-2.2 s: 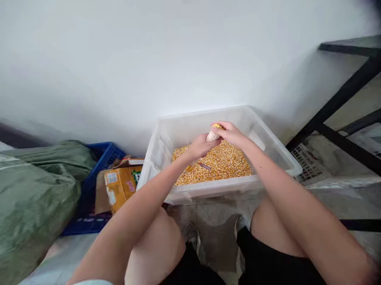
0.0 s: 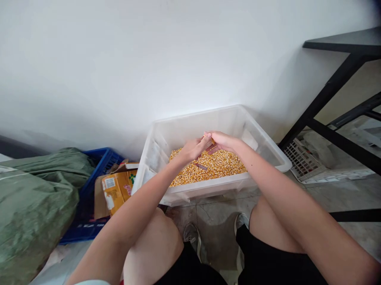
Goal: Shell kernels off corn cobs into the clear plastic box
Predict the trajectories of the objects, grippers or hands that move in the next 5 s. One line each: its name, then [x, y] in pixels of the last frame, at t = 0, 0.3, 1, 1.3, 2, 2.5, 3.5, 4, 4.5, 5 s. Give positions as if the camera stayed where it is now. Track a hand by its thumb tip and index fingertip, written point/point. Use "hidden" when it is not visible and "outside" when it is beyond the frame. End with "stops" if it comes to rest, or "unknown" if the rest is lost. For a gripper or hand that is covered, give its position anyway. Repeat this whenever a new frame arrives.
mostly shelled corn cob: [205, 141] [206, 146] [208, 146] [208, 145] [206, 144] [205, 142] [205, 142] [207, 138] [205, 136] [201, 132]
left hand: [209, 135]/[208, 150] [206, 134]/[201, 154] [210, 138]/[200, 154] [207, 134]/[202, 154] [207, 134]/[204, 152] [204, 132]/[202, 152] [206, 132]/[206, 143] [206, 131]/[207, 142] [210, 138]/[208, 139] [206, 136]/[201, 137]
right hand: [203, 134]/[202, 141] [205, 141]/[200, 141] [207, 143]/[206, 140] [203, 141]/[203, 140] [205, 141]/[203, 139] [205, 133]/[203, 137] [206, 138]/[204, 134] [209, 136]/[207, 133] [211, 134]/[208, 129] [203, 130]/[208, 138]

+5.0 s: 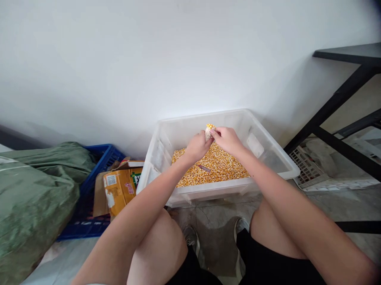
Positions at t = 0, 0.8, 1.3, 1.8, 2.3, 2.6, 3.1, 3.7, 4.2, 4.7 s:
mostly shelled corn cob: [208, 133] [205, 133] [209, 136] [209, 139] [194, 146] [192, 146] [194, 147] [195, 147] [196, 148] [194, 150]
left hand: [213, 138]/[207, 138] [207, 140]/[202, 137] [211, 141]/[207, 139] [208, 146]/[208, 143] [204, 147]/[207, 140] [202, 147]/[207, 143] [207, 146]/[206, 143] [204, 147]/[207, 142] stops
right hand: [211, 132]/[215, 140] [213, 130]/[214, 138] [209, 127]/[212, 140] [213, 145]/[217, 142] [209, 139]/[212, 141] [211, 148]/[217, 142] [210, 139]/[211, 140] [210, 135]/[211, 140] [210, 134]/[214, 139] [207, 133]/[210, 141]

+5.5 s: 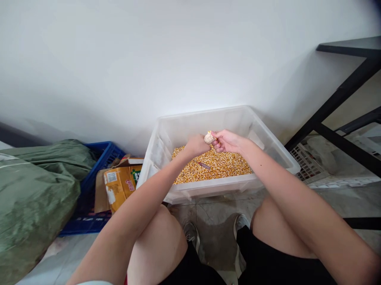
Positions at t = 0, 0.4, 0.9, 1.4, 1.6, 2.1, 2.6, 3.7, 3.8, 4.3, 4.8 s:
mostly shelled corn cob: [199, 144] [201, 145] [194, 153] [197, 153] [195, 155] [191, 155] [193, 156] [196, 153] stops
left hand: [207, 148]/[208, 147] [209, 149]/[206, 149] [210, 152]/[209, 151] [208, 155]/[209, 155] [207, 156]/[211, 154] [209, 153]/[210, 149] [207, 156]/[211, 152] [218, 133]/[214, 139] [216, 131]/[212, 139] [215, 130]/[215, 138] [218, 132]/[215, 140]
right hand: [209, 135]/[212, 138] [206, 134]/[209, 143] [210, 137]/[208, 138] [201, 146]/[208, 145] [202, 138]/[207, 145] [205, 140]/[207, 140] [204, 144]/[209, 142] [209, 126]/[215, 135] [210, 126]/[213, 134] [212, 128]/[214, 133] [211, 131]/[214, 134]

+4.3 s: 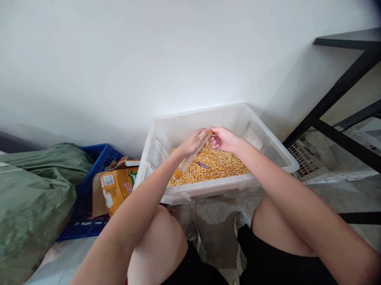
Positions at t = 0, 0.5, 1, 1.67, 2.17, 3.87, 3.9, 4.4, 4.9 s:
mostly shelled corn cob: [192, 154] [192, 154] [192, 154] [193, 154] [196, 152] [210, 132] [210, 132] [212, 131] [219, 146]
left hand: [212, 129]/[212, 138] [214, 131]/[212, 139] [211, 131]/[210, 138] [210, 127]/[210, 138] [213, 131]/[210, 137] [196, 120]/[203, 128] [195, 120]/[203, 128] [210, 132]/[210, 129] [214, 134]/[213, 127]
right hand: [209, 128]/[211, 133] [208, 130]/[211, 134] [208, 128]/[210, 134] [208, 129]/[209, 133] [210, 123]/[210, 133] [208, 120]/[207, 133] [207, 120]/[207, 133] [213, 120]/[209, 131] [206, 116]/[205, 133]

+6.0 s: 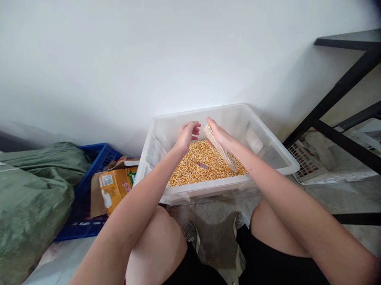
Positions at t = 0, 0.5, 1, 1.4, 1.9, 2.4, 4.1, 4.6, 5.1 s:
mostly shelled corn cob: [221, 149] [219, 149] [203, 143] [203, 135] [203, 138] [215, 143] [221, 148] stops
left hand: [198, 122]/[201, 126] [198, 123]/[200, 128] [215, 143]/[212, 140] [197, 143]/[196, 140] [202, 138]/[205, 128] [210, 133]/[205, 125] [216, 135]/[211, 132] [214, 133]/[210, 132] [214, 131]/[211, 133]
right hand: [207, 120]/[208, 134] [210, 115]/[209, 134] [213, 118]/[212, 124] [216, 127]/[216, 126] [202, 131]/[205, 142] [206, 122]/[202, 135] stops

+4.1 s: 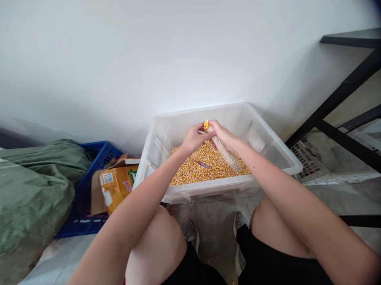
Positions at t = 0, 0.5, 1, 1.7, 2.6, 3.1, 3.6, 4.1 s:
left hand: [218, 134]/[213, 131] [216, 132]/[211, 131] [216, 130]/[212, 132] [216, 127]/[212, 131] [201, 120]/[201, 123] [200, 123]/[200, 128] [201, 125]/[201, 130] [201, 127]/[202, 131]

